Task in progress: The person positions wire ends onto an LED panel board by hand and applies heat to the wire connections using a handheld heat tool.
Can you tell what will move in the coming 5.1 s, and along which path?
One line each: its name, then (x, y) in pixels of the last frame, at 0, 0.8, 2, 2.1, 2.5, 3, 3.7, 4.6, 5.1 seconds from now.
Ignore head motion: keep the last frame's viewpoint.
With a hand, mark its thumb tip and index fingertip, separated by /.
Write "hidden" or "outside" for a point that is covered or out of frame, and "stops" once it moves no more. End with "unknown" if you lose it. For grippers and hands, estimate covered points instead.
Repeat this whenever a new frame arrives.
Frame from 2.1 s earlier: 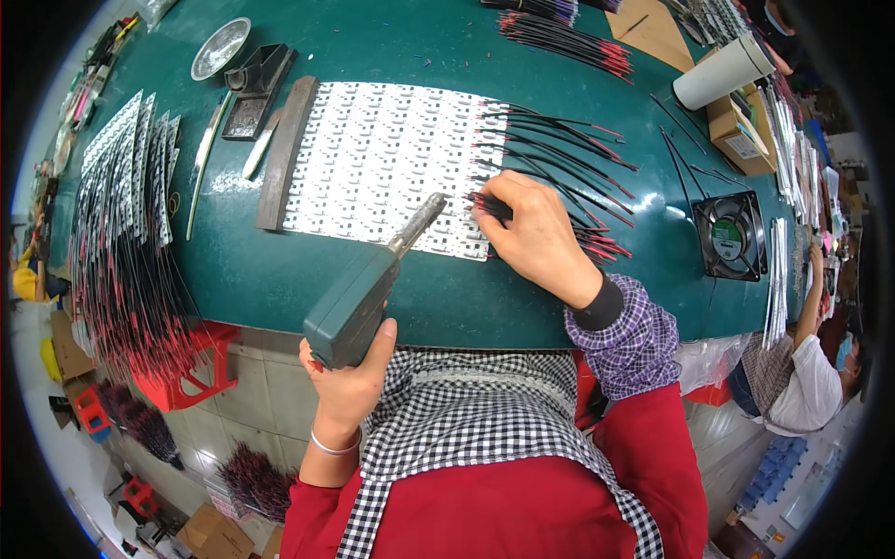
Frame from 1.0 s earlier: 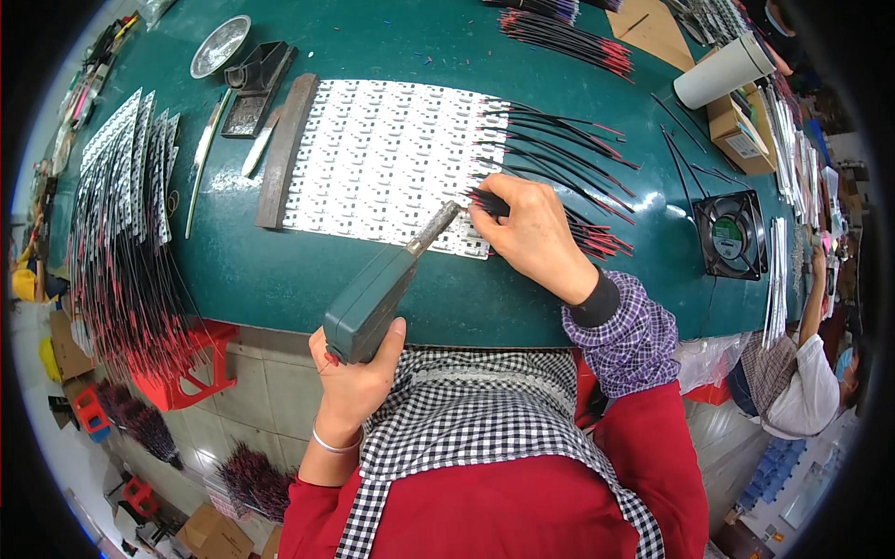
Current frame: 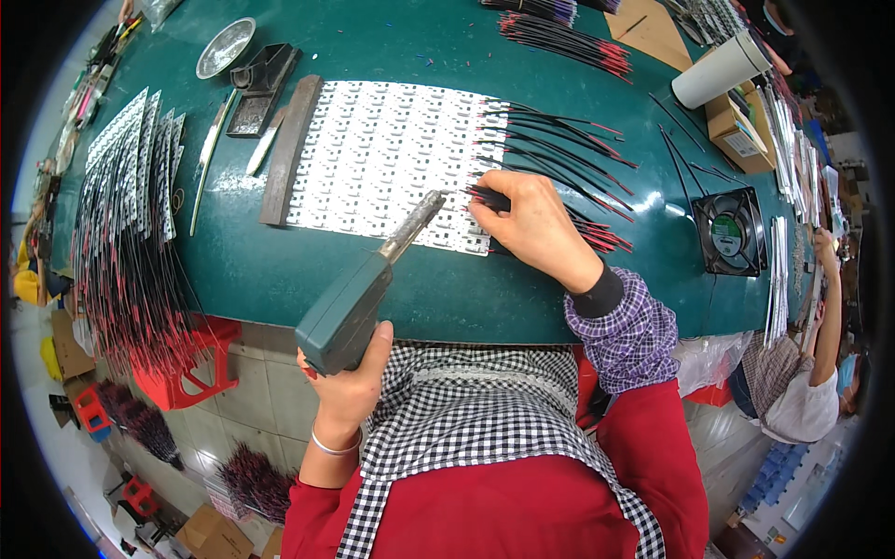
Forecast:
green soldering gun: (351, 303) (365, 310) (372, 316) (361, 318) (339, 326) (358, 329) (374, 329) (339, 333) (153, 292)
bunch of red-tipped black wires: (494, 200) (493, 221) (489, 220) (489, 220) (497, 207) (492, 243) (483, 240) (487, 236) (514, 112)
left hand: (385, 333)/(369, 312) (394, 341)/(379, 310) (396, 342)/(384, 330) (390, 344)/(377, 334) (378, 349)/(355, 318) (389, 359)/(365, 324) (399, 353)/(387, 345) (377, 360)/(362, 343) (224, 304)/(185, 261)
right hand: (479, 204)/(483, 196) (480, 225)/(485, 215) (477, 226)/(480, 215) (477, 226)/(479, 215) (495, 219)/(487, 200) (480, 247)/(481, 236) (473, 244)/(476, 236) (476, 241)/(477, 232) (568, 57)/(569, 53)

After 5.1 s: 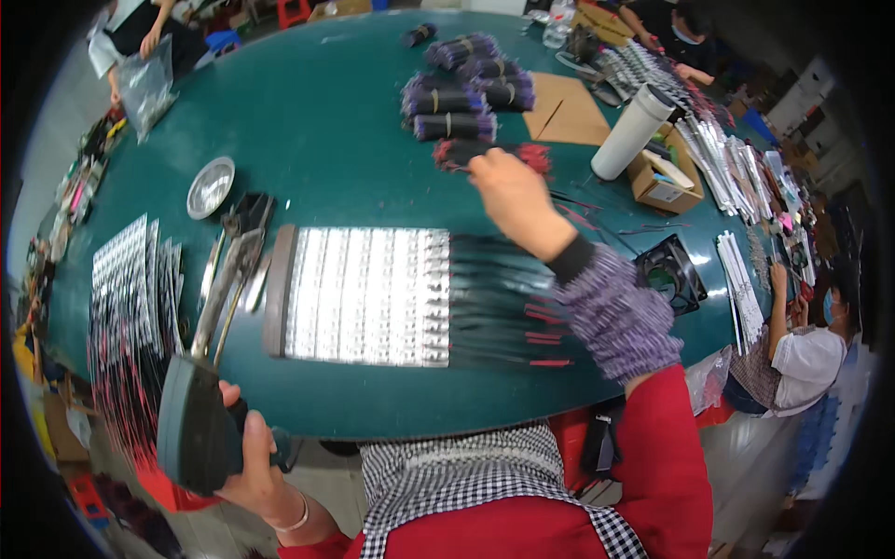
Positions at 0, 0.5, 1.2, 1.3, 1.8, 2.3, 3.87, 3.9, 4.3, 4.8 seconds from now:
green soldering gun: (197, 405) (257, 342) (277, 345) (261, 345) (302, 308) (332, 300) (339, 297) (340, 297) (347, 298) (350, 298)
bunch of red-tipped black wires: (451, 236) (457, 158) (438, 187) (436, 199) (426, 235) (423, 234) (423, 225) stops
left hand: (253, 415)/(220, 385) (291, 361)/(261, 340) (313, 364)/(284, 338) (301, 358)/(273, 336) (338, 332)/(314, 308) (360, 323)/(338, 298) (365, 313)/(356, 310) stops
right hand: (485, 181)/(485, 177) (461, 164)/(462, 158) (454, 207)/(448, 191) (452, 208)/(446, 195) (418, 242)/(427, 234) stops

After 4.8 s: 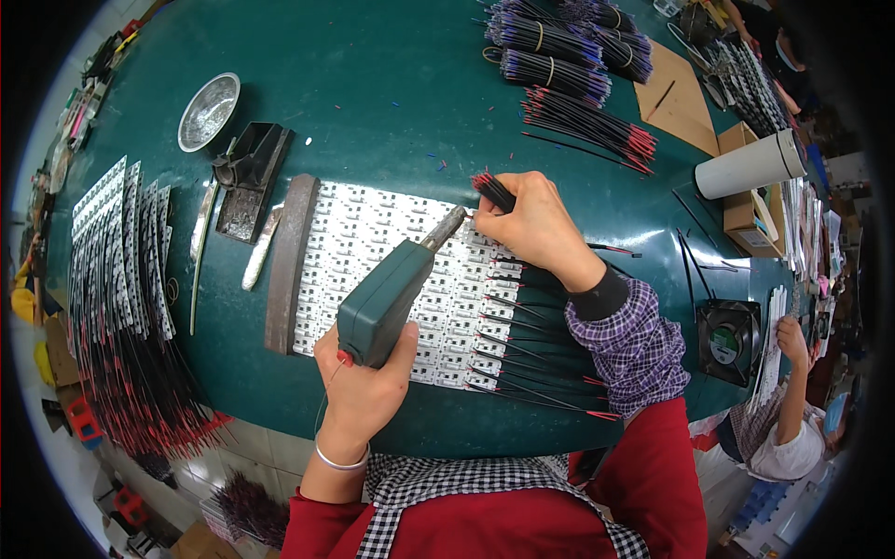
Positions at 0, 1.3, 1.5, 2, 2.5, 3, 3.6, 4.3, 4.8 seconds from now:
green soldering gun: (387, 295) (340, 315) (334, 317) (364, 319) (372, 317) (381, 314) (375, 318) (352, 321) (344, 327)
bunch of red-tipped black wires: (496, 193) (517, 176) (522, 206) (493, 226) (495, 224) (491, 225) (493, 215) (488, 218) (501, 244)
left hand: (411, 327)/(397, 321) (384, 346)/(363, 321) (380, 348)/(359, 323) (397, 353)/(378, 325) (400, 345)/(388, 338) (404, 343)/(393, 336) (398, 347)/(386, 339) (391, 356)/(376, 343) (385, 356)/(365, 338)
right hand: (484, 216)/(494, 215) (504, 191)/(509, 177) (509, 206)/(516, 189) (481, 234)/(488, 225) (481, 232)/(488, 221) (482, 230)/(486, 220) (481, 229)/(485, 218) (479, 230)/(481, 218) (488, 250)/(494, 234)

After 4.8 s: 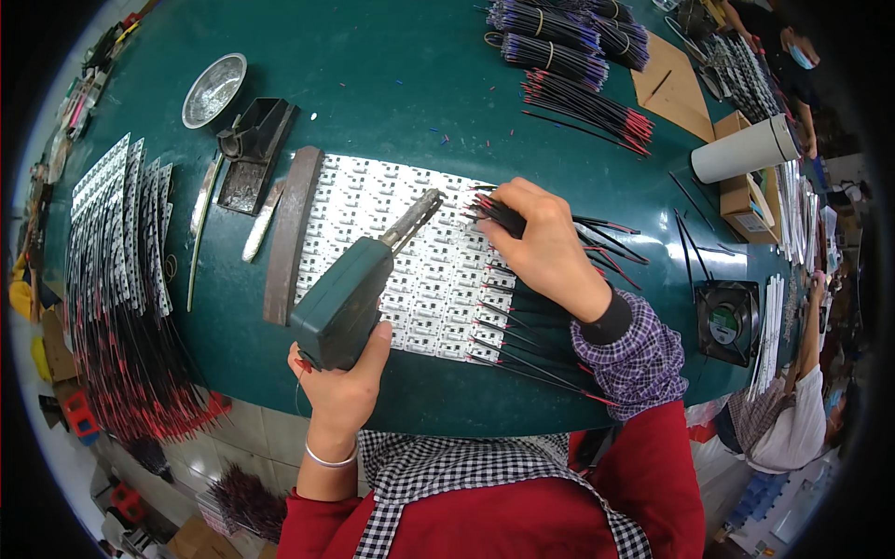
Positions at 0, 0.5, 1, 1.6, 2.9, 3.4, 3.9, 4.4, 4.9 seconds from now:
green soldering gun: (345, 295) (367, 302) (368, 303) (363, 307) (328, 319) (359, 320) (370, 319) (357, 325) (361, 327)
bunch of red-tipped black wires: (502, 215) (497, 217) (496, 213) (496, 209) (503, 231) (491, 235) (489, 232) (489, 228) (488, 222)
left hand: (386, 325)/(366, 307) (397, 331)/(384, 324) (396, 335)/(381, 313) (394, 335)/(383, 330) (371, 348)/(351, 319) (387, 355)/(371, 324) (394, 349)/(381, 343) (388, 354)/(376, 347) (389, 358)/(376, 350)
right hand: (490, 221)/(495, 206) (484, 222)/(492, 213) (486, 220)/(497, 222) (482, 217)/(498, 215) (490, 233)/(495, 220) (475, 241)/(484, 226) (476, 238)/(485, 235) (477, 237)/(486, 232) (478, 235)/(479, 224)

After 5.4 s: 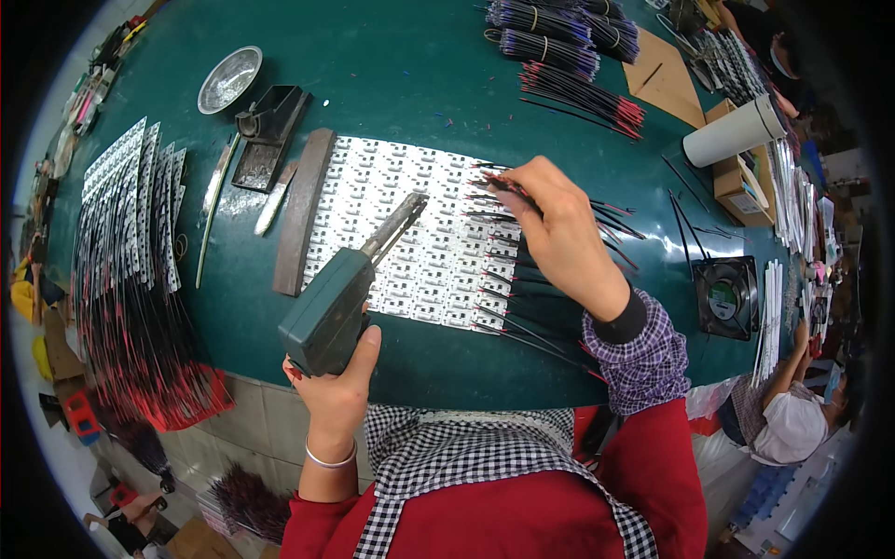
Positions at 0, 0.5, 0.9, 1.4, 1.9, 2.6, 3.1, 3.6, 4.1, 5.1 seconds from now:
green soldering gun: (333, 303) (365, 307) (363, 305) (376, 306) (368, 310) (333, 319) (343, 323) (357, 324) (373, 326) (350, 335)
bunch of red-tipped black wires: (515, 191) (492, 223) (493, 224) (491, 221) (492, 213) (498, 217) (494, 237) (493, 240) (492, 240) (492, 232)
left hand: (374, 331)/(353, 303) (390, 340)/(374, 310) (395, 332)/(382, 322) (401, 335)/(389, 331) (393, 344)/(381, 320) (374, 347)/(355, 320) (376, 352)/(356, 319) (387, 358)/(368, 325) (396, 353)/(383, 349) (383, 364)/(367, 351)
right hand: (501, 202)/(502, 189) (480, 228)/(491, 220) (478, 232)/(490, 222) (478, 226)/(490, 221) (479, 222)/(487, 220) (488, 225)/(492, 214) (480, 242)/(487, 231) stops

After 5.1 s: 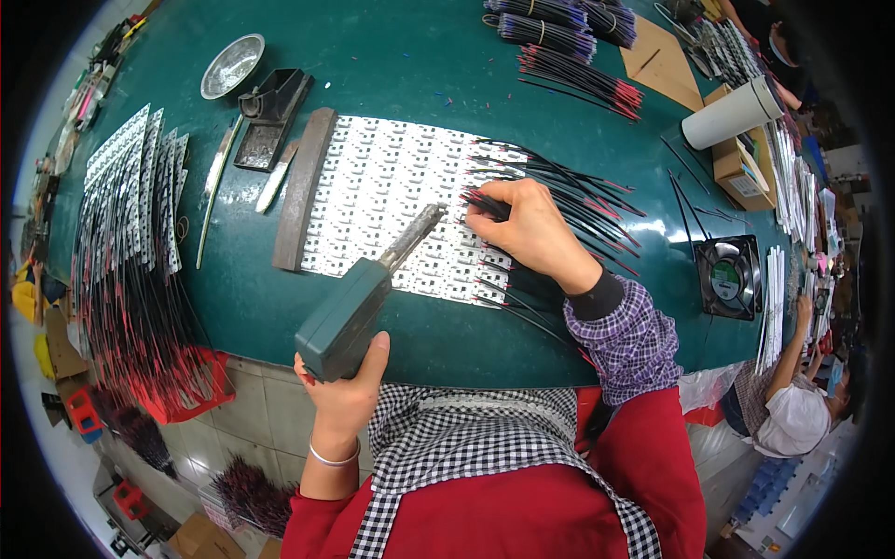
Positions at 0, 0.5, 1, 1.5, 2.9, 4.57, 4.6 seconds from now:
green soldering gun: (348, 310) (345, 314) (350, 314) (362, 316) (363, 319) (339, 330) (337, 330)
bunch of red-tipped black wires: (491, 207) (507, 199) (488, 225) (485, 228) (485, 225) (489, 217) (497, 212)
left hand: (382, 340)/(365, 327) (379, 341)/(360, 314) (382, 346)/(360, 311) (385, 349)/(368, 320) (385, 350)/(370, 331) (371, 353)/(354, 331) (371, 354)/(352, 330)
right hand: (476, 216)/(486, 210) (497, 207)/(499, 192) (475, 232)/(483, 222) (471, 235)/(479, 223) (471, 236)/(483, 229) (479, 232)/(486, 220) (496, 225)/(501, 214)

